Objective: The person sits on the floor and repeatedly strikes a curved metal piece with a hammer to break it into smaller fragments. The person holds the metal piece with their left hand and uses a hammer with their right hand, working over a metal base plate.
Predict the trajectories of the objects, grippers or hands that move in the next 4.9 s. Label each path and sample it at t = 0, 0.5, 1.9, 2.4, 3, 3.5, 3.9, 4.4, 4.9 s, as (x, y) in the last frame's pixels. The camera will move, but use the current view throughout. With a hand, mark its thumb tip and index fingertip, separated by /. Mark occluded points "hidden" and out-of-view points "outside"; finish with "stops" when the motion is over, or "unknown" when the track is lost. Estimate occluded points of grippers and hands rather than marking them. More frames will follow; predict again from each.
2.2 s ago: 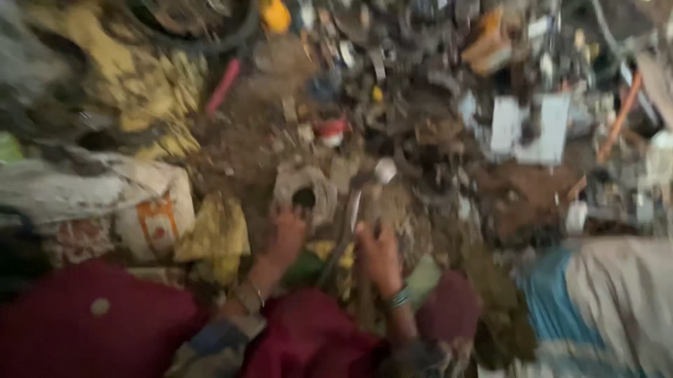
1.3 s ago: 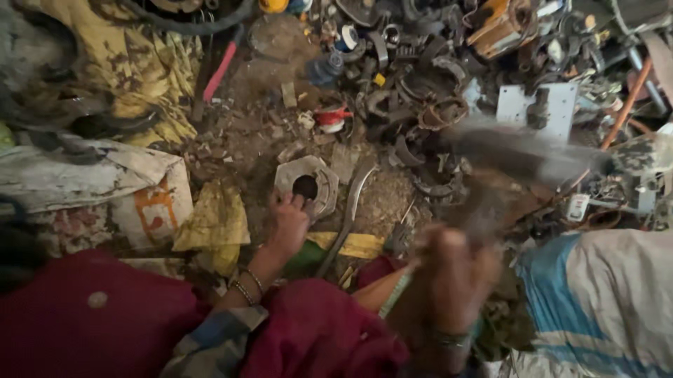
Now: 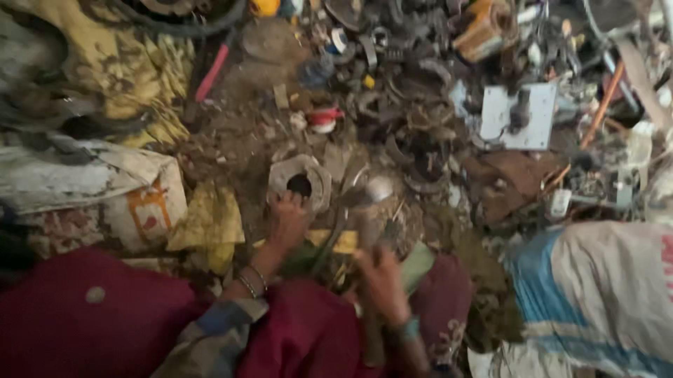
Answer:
hammer with wooden handle: (369, 226) (383, 224) (406, 226) (343, 231) (387, 239) (461, 235) (350, 246) (370, 242) (370, 242)
curved metal piece: (319, 185) (317, 182) (318, 187) (319, 175) (319, 185) (317, 184) (295, 180) (298, 170) (305, 192)
left hand: (306, 220)/(303, 209) (304, 226)/(304, 200) (302, 220)/(303, 210) (300, 215)/(299, 207) (300, 222)/(297, 214) (301, 220)/(299, 213) (295, 218)/(290, 207) (297, 201)/(302, 183) (294, 175)/(290, 174)
right hand: (364, 255)/(370, 257) (370, 255)/(371, 242) (389, 253)/(393, 250) (339, 251)/(355, 243) (367, 259)/(371, 249) (422, 261)/(430, 249) (344, 260)/(353, 246) (365, 240)/(358, 246) (369, 240)/(361, 243)

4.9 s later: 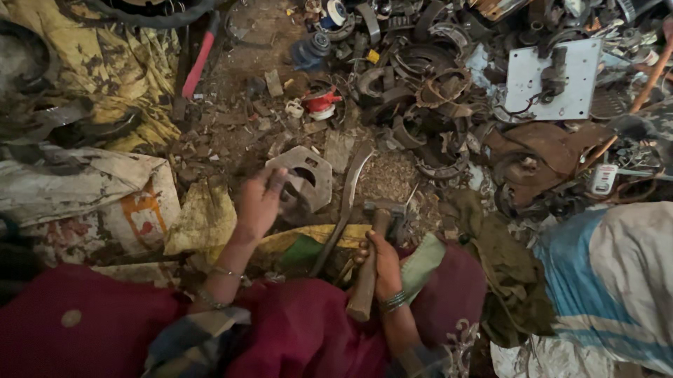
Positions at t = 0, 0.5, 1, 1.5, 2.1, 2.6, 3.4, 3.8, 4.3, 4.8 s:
hammer with wooden handle: (376, 235) (377, 234) (377, 233) (376, 226) (359, 224) (357, 215) (360, 238) (518, 250) (386, 228) (340, 242)
curved metal piece: (298, 189) (313, 191) (316, 174) (317, 180) (317, 188) (318, 179) (321, 190) (319, 178) (316, 179) (307, 185)
left hand: (283, 172)/(282, 170) (317, 225)/(306, 183) (301, 214)/(310, 188) (299, 213)/(304, 200) (297, 211)/(300, 200) (294, 216)/(296, 205) (302, 218)/(301, 213) (306, 217)/(307, 199) (306, 217)/(302, 205) (295, 214)/(294, 198)
right hand: (374, 234)/(367, 236) (374, 234)/(368, 236) (374, 233)/(367, 238) (365, 247)/(368, 239) (345, 237)/(355, 226) (346, 226)/(361, 210) (348, 255)/(367, 238) (428, 263)/(446, 245) (370, 262)/(383, 251) (327, 264)/(341, 241)

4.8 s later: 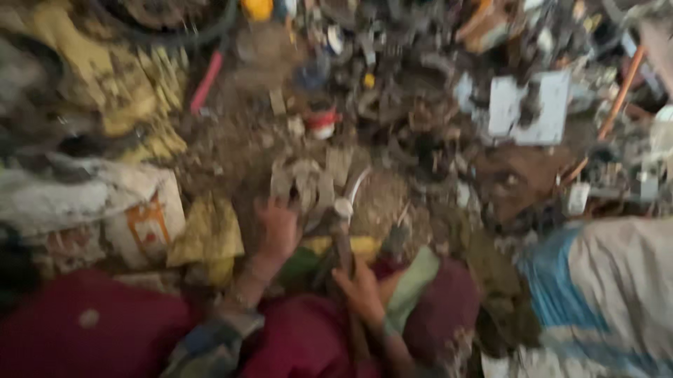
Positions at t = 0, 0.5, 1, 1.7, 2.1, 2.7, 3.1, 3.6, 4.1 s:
hammer with wooden handle: (343, 242) (452, 238) (388, 224) (375, 231) (377, 230) (498, 252) (363, 232) (365, 229) (341, 226)
curved metal piece: (309, 187) (317, 183) (315, 185) (317, 182) (316, 180) (314, 180) (306, 173) (308, 178) (310, 178)
left hand: (296, 214)/(296, 199) (299, 217)/(299, 210) (298, 216)/(301, 205) (299, 214)/(298, 212) (299, 218)/(298, 212) (301, 214)/(303, 203) (295, 214)/(299, 200) (299, 211)/(304, 200) (301, 215)/(305, 199)
right hand: (330, 262)/(343, 240) (392, 260)/(419, 238) (373, 259)/(385, 244) (362, 261)/(375, 246) (352, 259)/(367, 244) (420, 261)/(427, 251) (353, 265)/(363, 252) (353, 248)/(366, 230) (334, 249)/(346, 232)

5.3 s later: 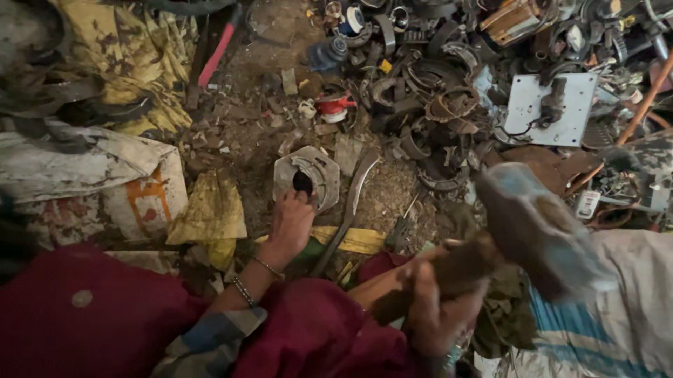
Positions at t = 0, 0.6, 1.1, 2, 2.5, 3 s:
hammer with wooden handle: (486, 254) (507, 245) (391, 221) (467, 238) (377, 236) (363, 230)
right hand: (409, 264)/(433, 247) (439, 270)/(457, 258) (377, 249)/(389, 239) (417, 274)/(437, 251) (366, 269)/(377, 255) (358, 259)/(364, 251)

